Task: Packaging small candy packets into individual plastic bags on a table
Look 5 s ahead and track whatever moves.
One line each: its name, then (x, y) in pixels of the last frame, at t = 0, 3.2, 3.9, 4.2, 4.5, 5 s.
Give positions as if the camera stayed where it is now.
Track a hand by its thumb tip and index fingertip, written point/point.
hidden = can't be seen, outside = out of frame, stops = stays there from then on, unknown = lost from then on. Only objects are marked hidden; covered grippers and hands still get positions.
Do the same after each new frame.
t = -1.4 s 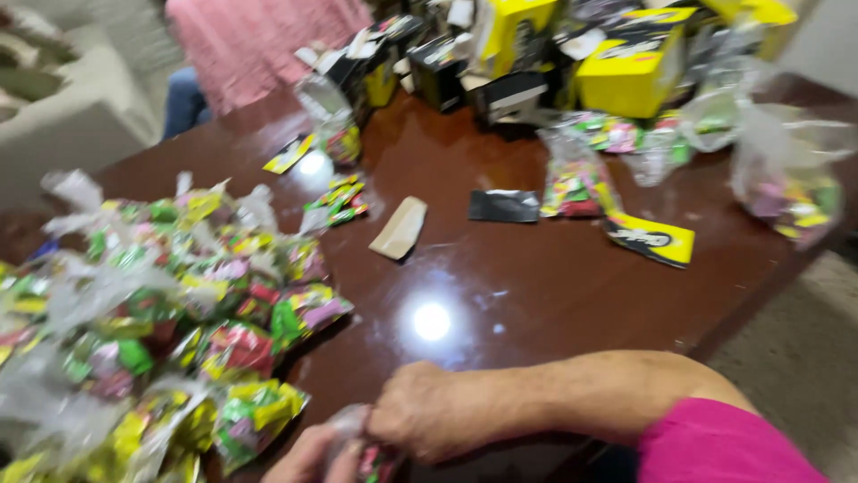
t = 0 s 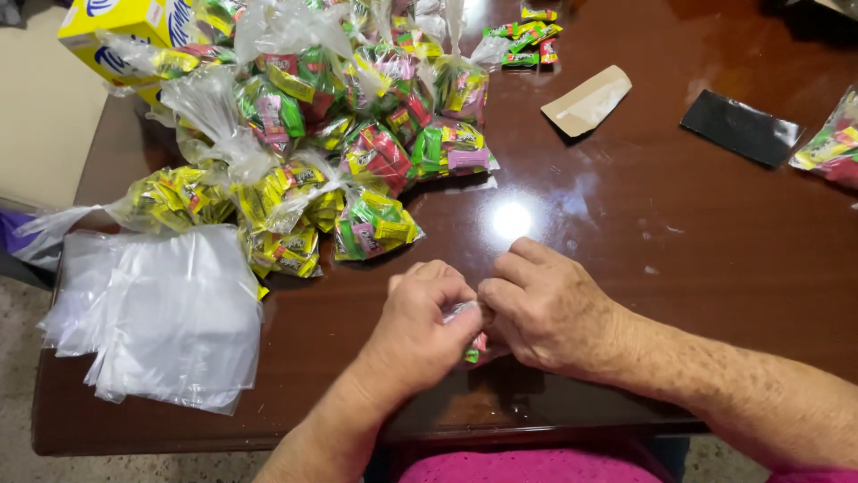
clear bag of mostly yellow and green candy: hidden (837, 259) (465, 315) (451, 344) (451, 311) (452, 313)
left hand: (477, 312)/(468, 318) (592, 427)/(586, 299) (458, 289)/(461, 297) (448, 305)/(445, 311) (441, 290)/(446, 289) (447, 299)/(452, 288)
right hand: (491, 304)/(488, 300) (822, 208)/(845, 234) (484, 188)/(487, 198) (463, 294)/(446, 279) (477, 241)/(457, 236) (465, 305)/(486, 305)

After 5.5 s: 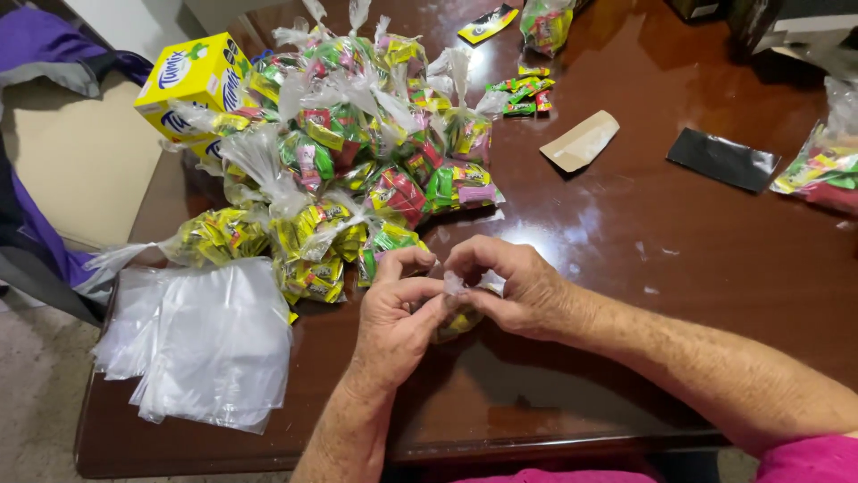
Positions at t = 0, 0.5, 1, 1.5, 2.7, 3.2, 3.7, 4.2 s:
clear bag of mostly yellow and green candy: (459, 314) (466, 337) (452, 323) (466, 331) (405, 197) (364, 174) (319, 148) (270, 120)
clear bag of green, pink and yellow candy: outside outside outside outside outside outside outside (493, 328)
left hand: (454, 291)/(454, 295) (452, 297)/(448, 303) (446, 286)/(450, 286) (467, 300)/(473, 294) (422, 302)/(430, 288) unknown
right hand: (453, 293)/(449, 269) (466, 292)/(469, 292) (458, 291)/(459, 284) (480, 279)/(485, 294) (408, 175)/(409, 162) outside outside (549, 172)/(516, 163)

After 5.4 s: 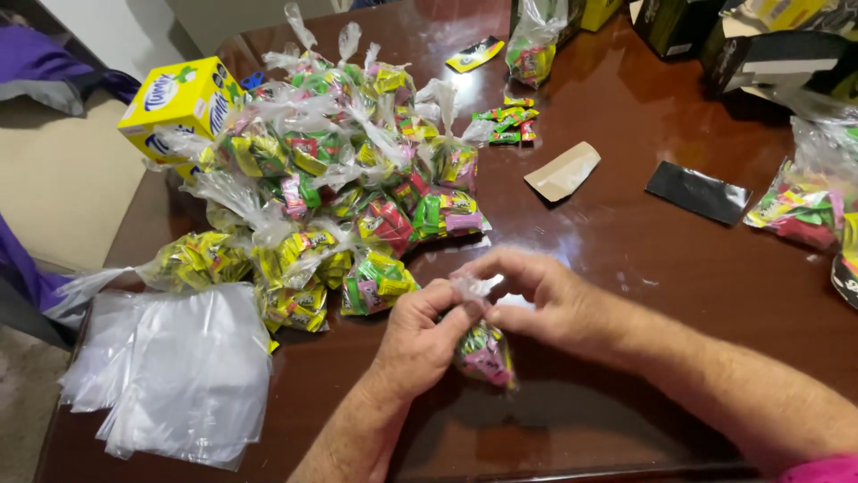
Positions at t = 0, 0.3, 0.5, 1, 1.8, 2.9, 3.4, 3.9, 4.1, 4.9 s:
clear bag of mostly yellow candy: outside outside outside outside outside outside outside (550, 379) (452, 375) (443, 353)
left hand: (480, 307)/(488, 309) (474, 303)/(465, 313) (475, 312)/(467, 326) (478, 311)/(481, 311) (480, 326)/(498, 314) unknown
right hand: (478, 309)/(463, 286) (484, 306)/(483, 295) (480, 306)/(472, 302) (481, 301)/(485, 299) (528, 276)/(557, 296) (724, 237)/(724, 225) outside (507, 297)/(497, 287) (457, 354)/(425, 261) (473, 340)/(481, 333)

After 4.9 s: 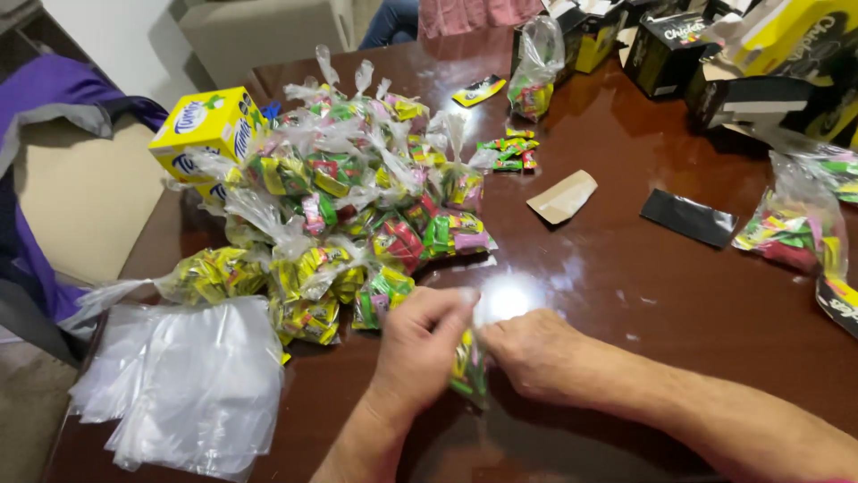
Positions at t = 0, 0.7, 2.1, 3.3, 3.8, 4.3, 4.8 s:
clear bag of mostly yellow candy: (468, 365) (498, 347) (468, 386) (494, 335) (495, 344) (500, 334) (512, 313)
left hand: (468, 312)/(465, 325) (487, 325)/(484, 331) (472, 355)/(472, 355) (475, 311)/(481, 315) (484, 321)/(482, 312) (487, 318)/(488, 298) (495, 318)/(495, 305)
right hand: (492, 356)/(499, 349) (486, 329)/(475, 296) (474, 339)/(473, 335) (482, 317)/(477, 308) (486, 318)/(492, 322) (488, 314)/(489, 315) (497, 306)/(500, 319)

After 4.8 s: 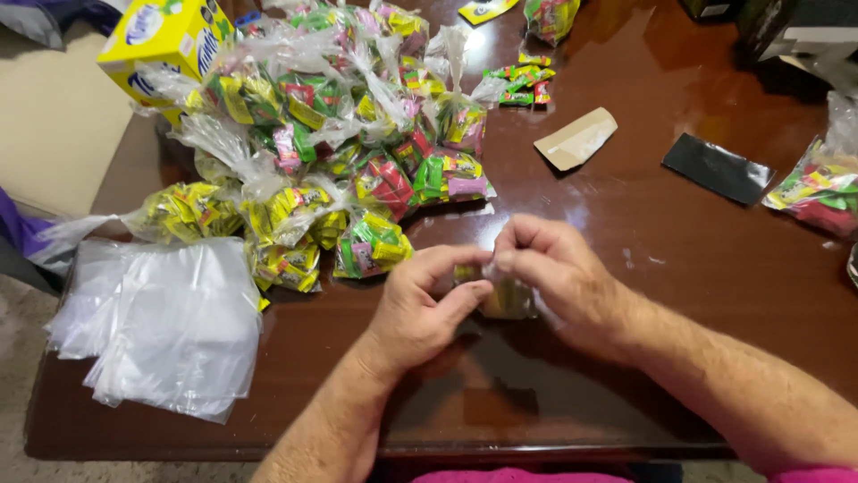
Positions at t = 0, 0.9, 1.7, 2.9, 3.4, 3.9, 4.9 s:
clear bag of mostly yellow candy: (499, 291) (461, 350) (461, 321) hidden hidden hidden hidden
clear bag of green and red candy: hidden hidden hidden hidden outside outside (459, 331)
left hand: (487, 281)/(488, 266) (480, 293)/(487, 291) (452, 275)/(452, 281) (474, 301)/(461, 284) unknown
right hand: (490, 268)/(493, 282) (490, 269)/(502, 283) (510, 262)/(486, 221) (407, 77)/(377, 43) outside outside (502, 249)/(516, 261)

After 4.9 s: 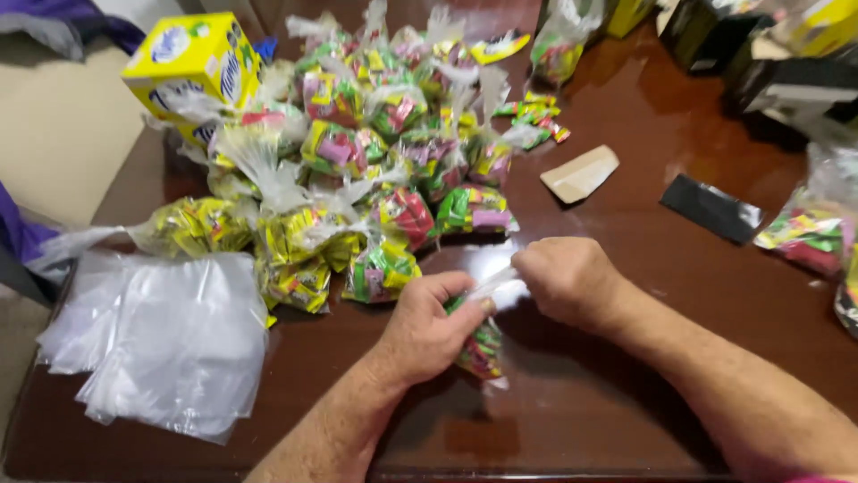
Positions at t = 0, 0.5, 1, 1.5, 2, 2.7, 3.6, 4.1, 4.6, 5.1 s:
clear bag of green and red candy: (479, 345) (486, 368) (502, 337) (504, 358) (495, 356) (483, 346) (430, 151) hidden hidden hidden
clear bag of green and pink candy: outside outside outside outside outside outside outside outside outside (512, 322)
left hand: (492, 302)/(491, 309) (501, 329)/(509, 315) (499, 301)/(495, 297) (498, 308)/(493, 313) (498, 310)/(505, 312) (494, 296)/(500, 292) unknown
right hand: (522, 267)/(535, 279) (510, 323)/(513, 331) (501, 300)/(508, 282) (511, 305)/(508, 306) (505, 289)/(513, 289) (546, 271)/(556, 295) (488, 142)/(480, 108) (820, 138)/(842, 130) outside (535, 247)/(536, 233)

